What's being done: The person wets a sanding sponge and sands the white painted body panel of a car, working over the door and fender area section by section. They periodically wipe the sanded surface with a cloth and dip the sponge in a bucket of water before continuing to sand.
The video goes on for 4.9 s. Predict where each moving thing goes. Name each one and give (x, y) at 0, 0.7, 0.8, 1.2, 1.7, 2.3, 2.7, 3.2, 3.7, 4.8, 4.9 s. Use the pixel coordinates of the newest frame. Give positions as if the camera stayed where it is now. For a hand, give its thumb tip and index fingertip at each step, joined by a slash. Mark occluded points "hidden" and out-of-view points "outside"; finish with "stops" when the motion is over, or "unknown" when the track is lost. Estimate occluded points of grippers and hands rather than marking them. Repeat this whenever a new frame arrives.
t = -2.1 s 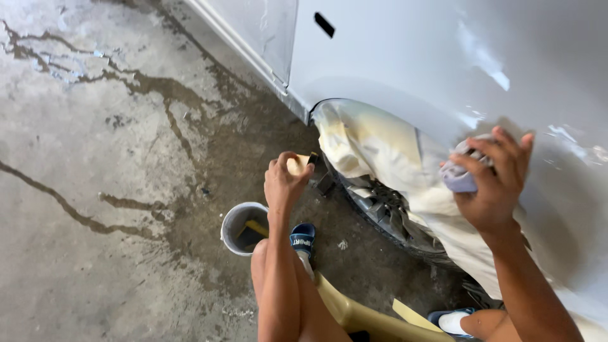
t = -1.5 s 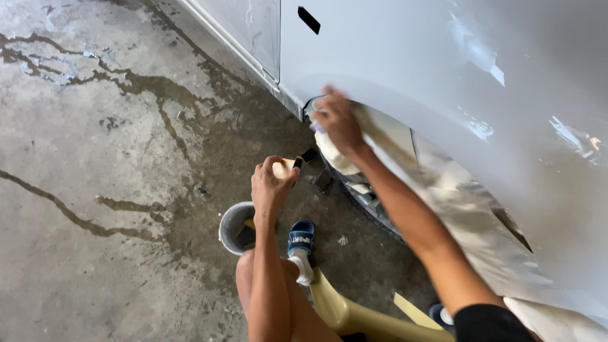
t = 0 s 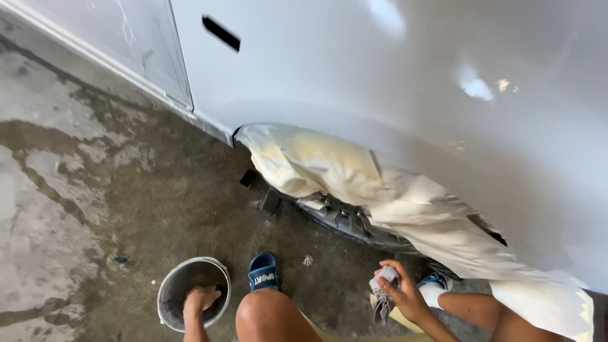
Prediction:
yellow sanding sponge block: hidden outside outside outside (485, 5) (453, 14) outside (534, 116) (485, 40) outside outside
lavender-grey cloth rag: (384, 287) (577, 47) (562, 46) (546, 43) outside outside outside outside outside outside outside
black sandpaper piece: hidden outside outside outside (502, 26) (471, 27) (436, 10) (551, 134) (505, 46) outside outside
left hand: (230, 288)/(219, 282) outside outside outside (490, 45)/outside (472, 46)/outside (433, 33)/outside (518, 146)/(526, 73) (497, 64)/outside (452, 5)/outside (494, 13)/outside
right hand: (380, 277)/(381, 262) (545, 77)/(599, 17) (531, 74)/(582, 14) (527, 68)/(566, 22) (604, 32)/outside outside outside outside outside outside outside

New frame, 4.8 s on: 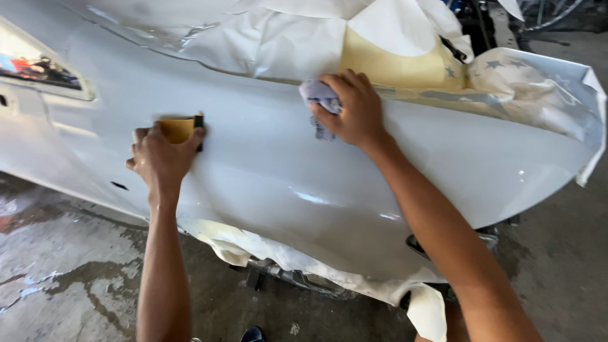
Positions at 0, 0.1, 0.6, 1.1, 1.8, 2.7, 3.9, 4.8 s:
yellow sanding sponge block: (178, 130) (199, 130) (194, 139) (258, 146) (230, 140) (126, 122) (286, 151) (365, 159)
lavender-grey cloth rag: (320, 101) (319, 99) (321, 102) (325, 103) (326, 102) (336, 91) (416, 92) (416, 94)
black sandpaper piece: (199, 126) (218, 121) (215, 136) (277, 141) (249, 135) (143, 114) (302, 168) (378, 185)
left hand: (213, 131)/(169, 126) (232, 127)/(185, 124) (227, 146)/(189, 131) (266, 161)/(232, 127) (251, 150)/(212, 132) (152, 117)/(113, 127) (295, 181)/(292, 137) (368, 190)/(369, 149)
right hand: (315, 105)/(323, 82) (313, 105)/(322, 82) (314, 107)/(322, 83) (317, 110)/(322, 83) (317, 109)/(323, 84) (327, 92)/(338, 73) (415, 82)/(417, 75) (418, 70)/(425, 70)

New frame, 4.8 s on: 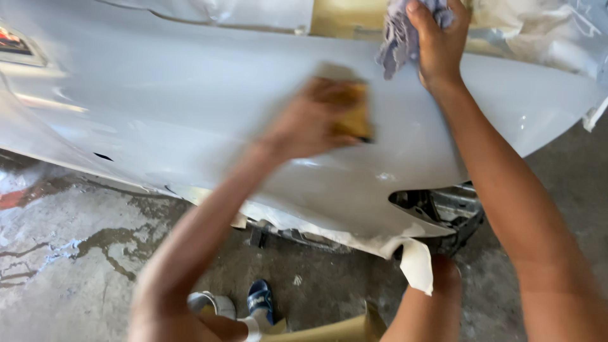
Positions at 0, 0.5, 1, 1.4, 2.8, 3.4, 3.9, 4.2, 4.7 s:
yellow sanding sponge block: (351, 111) (148, 41) (241, 39) (321, 43) (157, 14) (128, 13) (123, 5) (323, 57) (17, 13)
lavender-grey cloth rag: (407, 30) (404, 25) (427, 25) (446, 19) (443, 17) (436, 13) (435, 7) (439, 7) (429, 16)
black sandpaper piece: (366, 139) (175, 48) (265, 43) (341, 47) (174, 12) (150, 13) (145, 9) (343, 69) (46, 11)
left hand: (356, 145)/(356, 100) (170, 54)/(148, 27) (262, 53)/(243, 30) (330, 52)/(312, 30) (168, 19)/(133, 13) (154, 16)/(121, 5) (154, 16)/outside (322, 75)/(317, 51) (54, 7)/(32, 0)
right hand: outside (401, 9)/(409, 8) outside outside outside outside outside outside (439, 2)/(448, 8)

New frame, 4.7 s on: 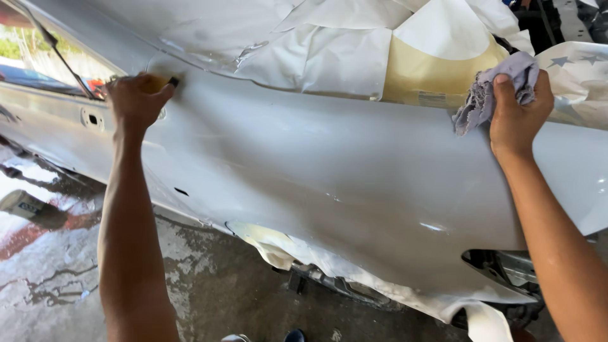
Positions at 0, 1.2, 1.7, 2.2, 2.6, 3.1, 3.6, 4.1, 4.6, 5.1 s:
yellow sanding sponge block: (155, 84) (294, 89) (468, 110) outside outside (430, 229) (531, 237) (583, 266) outside (317, 320)
lavender-grey cloth rag: (492, 88) (476, 178) outside outside outside outside outside outside outside outside
black sandpaper piece: (174, 82) (307, 90) (484, 113) (473, 157) (464, 194) (452, 243) hidden hidden hidden (315, 325)
left hand: (180, 79)/(166, 75) (309, 97)/(290, 87) (483, 121)/(462, 101) outside outside (432, 253)/(437, 202) (522, 253)/(558, 206) outside outside (294, 318)/(317, 299)
right hand: (502, 77)/(511, 82) (467, 161)/(470, 157) outside/(413, 335) outside outside outside/(364, 338) (393, 329)/(383, 320) (425, 304)/(408, 297) (420, 324)/(410, 312) outside

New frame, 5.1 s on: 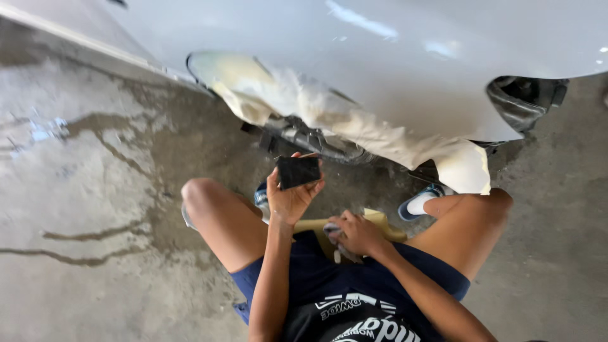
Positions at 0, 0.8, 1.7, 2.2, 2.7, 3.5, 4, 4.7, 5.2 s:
yellow sanding sponge block: (300, 168) (349, 192) outside outside outside (543, 6) (545, 5) (542, 6) (536, 5)
lavender-grey cloth rag: (340, 241) (357, 250) stops
black sandpaper piece: (298, 172) (386, 188) (557, 107) (532, 97) (507, 94) (498, 97) (497, 110) (553, 173) (596, 91)
left hand: (277, 165)/(301, 150) (338, 182)/(350, 177) outside (543, 6)/outside (524, 8)/outside (516, 11)/outside (518, 11)/outside (511, 11)/outside (507, 10)/outside
right hand: (331, 234)/(330, 218) (384, 186)/(396, 184) (527, 111)/(568, 105) (511, 97)/(564, 98) (482, 93)/(534, 95) (460, 104)/(517, 66) (463, 137)/(465, 103) (562, 180)/(568, 169) outside

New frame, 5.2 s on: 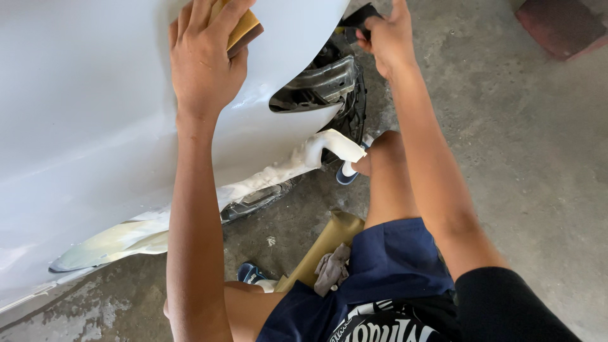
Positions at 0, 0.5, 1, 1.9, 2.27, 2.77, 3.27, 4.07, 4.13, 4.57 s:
yellow sanding sponge block: (242, 29) (247, 19) (251, 17) (256, 22) (255, 22) (256, 23) (274, 135) (289, 232) hidden hidden
black sandpaper piece: (359, 21) outside outside (325, 59) (289, 92) (278, 109) (398, 103) (301, 239) (300, 232) (280, 218)
left hand: (232, 44)/(248, 4) (243, 43)/outside (248, 39)/outside (244, 32)/(247, 7) stops
right hand: (370, 19)/outside outside outside (322, 74)/(337, 32) (291, 108)/(304, 68) (295, 130)/(285, 93) (412, 114)/(396, 91) (295, 232)/(290, 228) (295, 225)/(291, 222) (280, 206)/(277, 199)

